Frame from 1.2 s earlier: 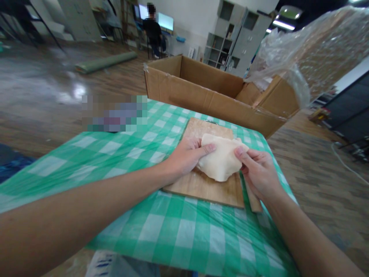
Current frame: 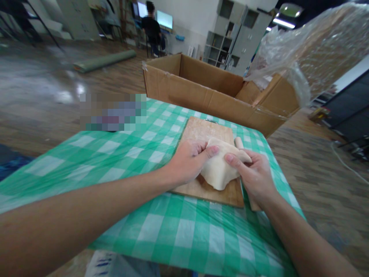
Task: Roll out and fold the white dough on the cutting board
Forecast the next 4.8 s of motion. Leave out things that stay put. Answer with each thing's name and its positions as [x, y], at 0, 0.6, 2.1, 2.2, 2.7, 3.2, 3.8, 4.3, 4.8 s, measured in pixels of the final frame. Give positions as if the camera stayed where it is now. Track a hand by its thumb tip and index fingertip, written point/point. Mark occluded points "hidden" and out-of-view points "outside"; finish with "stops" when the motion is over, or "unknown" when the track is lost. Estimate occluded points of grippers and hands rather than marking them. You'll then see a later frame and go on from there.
flat white dough sheet: [223, 162] [224, 160] [221, 163] [223, 163] [225, 162] [227, 160] [221, 161] [220, 155] [224, 151]
left hand: [223, 150]/[221, 160] [219, 145]/[218, 159] [224, 161]/[219, 159] [224, 161]/[219, 160] [225, 153]/[223, 162] [224, 151]/[222, 162] [224, 155]/[222, 154] [218, 147]/[218, 144] [214, 142]/[215, 148]
right hand: [227, 157]/[230, 167] [230, 153]/[229, 156] [222, 161]/[223, 167] [223, 160]/[227, 169] [226, 156]/[231, 166] [229, 154]/[229, 158] [225, 158]/[223, 161] [233, 152]/[228, 160] [241, 147]/[235, 152]

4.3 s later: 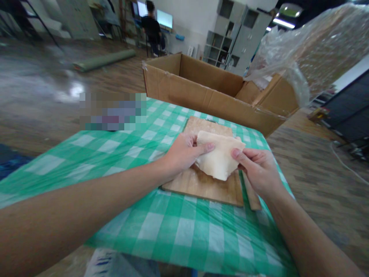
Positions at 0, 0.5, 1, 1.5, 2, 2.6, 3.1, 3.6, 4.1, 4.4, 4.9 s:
left hand: [217, 146]/[217, 143] [214, 141]/[215, 147] [220, 151]/[218, 158] [221, 148]/[220, 155] [224, 155]/[223, 153] [212, 138]/[214, 144] [224, 148]/[223, 149] [227, 159]/[223, 157] [226, 153]/[222, 160] [224, 151]/[221, 157] [223, 152]/[220, 152]
right hand: [233, 151]/[228, 160] [240, 146]/[234, 152] [224, 157]/[224, 150] [223, 158]/[224, 149] [226, 155]/[223, 156] [241, 145]/[231, 149] [222, 160]/[223, 159] [221, 162]/[220, 156] [226, 155]/[223, 150] [229, 153]/[225, 153] [229, 153]/[225, 154]

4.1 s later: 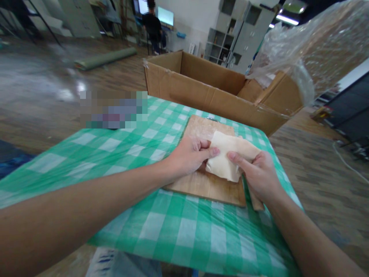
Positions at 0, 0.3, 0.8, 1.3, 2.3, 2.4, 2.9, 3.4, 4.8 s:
flat white dough sheet: [228, 155] [229, 153] [225, 152] [225, 148] [228, 156] [228, 155] [234, 151] [230, 153] [226, 152]
left hand: [228, 153]/[225, 160] [226, 150]/[223, 156] [226, 152]/[222, 151] [220, 146]/[218, 145] [228, 162]/[220, 161] [229, 160]/[222, 161] [228, 153]/[223, 161] [230, 158]/[228, 156] [226, 159]/[224, 149]
right hand: [228, 155]/[225, 149] [232, 152]/[227, 152] [231, 152]/[227, 153] [239, 148]/[232, 152] [225, 159]/[224, 149] [226, 157]/[224, 148] [230, 152]/[229, 146] [227, 155]/[225, 151] [225, 159]/[223, 156]

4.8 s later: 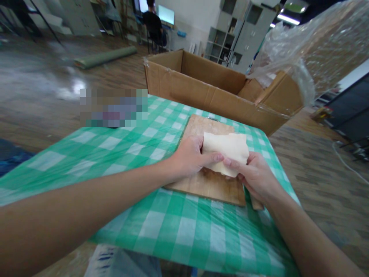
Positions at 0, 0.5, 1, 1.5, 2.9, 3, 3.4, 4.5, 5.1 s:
flat white dough sheet: [225, 152] [228, 153] [233, 150] [230, 150] [230, 155] [230, 155] [233, 153] [225, 151] [225, 151]
left hand: [226, 158]/[224, 148] [225, 159]/[222, 162] [223, 155]/[221, 160] [224, 148]/[224, 154] [231, 160]/[225, 161] [230, 159]/[225, 161] [224, 158]/[224, 160] [224, 155]/[224, 152] [224, 155]/[221, 152]
right hand: [225, 158]/[222, 155] [224, 157]/[223, 156] [231, 153]/[229, 153] [236, 151]/[233, 158] [223, 158]/[223, 154] [224, 159]/[224, 154] [226, 157]/[227, 156] [233, 153]/[229, 159] [226, 159]/[223, 158]

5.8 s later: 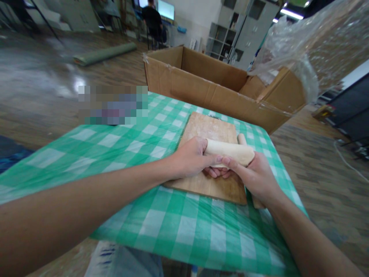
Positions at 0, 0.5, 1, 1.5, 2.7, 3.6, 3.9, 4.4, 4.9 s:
flat white dough sheet: [228, 152] [234, 151] [239, 148] [238, 152] [233, 151] [228, 152] [224, 150] [220, 145] [220, 148]
left hand: [232, 163]/[227, 168] [229, 155]/[226, 157] [225, 153]/[222, 155] [228, 157]/[224, 161] [225, 150]/[222, 158] [229, 154]/[219, 154] [228, 149]/[221, 151] [221, 140]/[216, 138] [222, 143]/[216, 141]
right hand: [223, 157]/[222, 162] [230, 152]/[228, 160] [235, 149]/[233, 154] [229, 156]/[227, 158] [230, 153]/[227, 160] [224, 160]/[219, 163] [222, 164]/[218, 165] [226, 162]/[228, 170] [227, 159]/[226, 172]

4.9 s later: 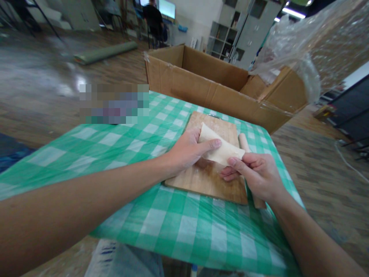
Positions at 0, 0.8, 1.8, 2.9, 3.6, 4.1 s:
flat white dough sheet: [221, 148] [221, 146] [215, 159] [213, 157] [209, 150] [217, 148]
left hand: [223, 143]/[217, 140] [225, 137]/[225, 134] [211, 152]/[217, 143] [210, 170]/[215, 144] [208, 160]/[212, 139] [216, 157]/[220, 143]
right hand: [228, 159]/[227, 171] [227, 156]/[223, 154] [227, 156]/[222, 145] [215, 173]/[217, 144] [222, 160]/[219, 144] [223, 154]/[223, 137]

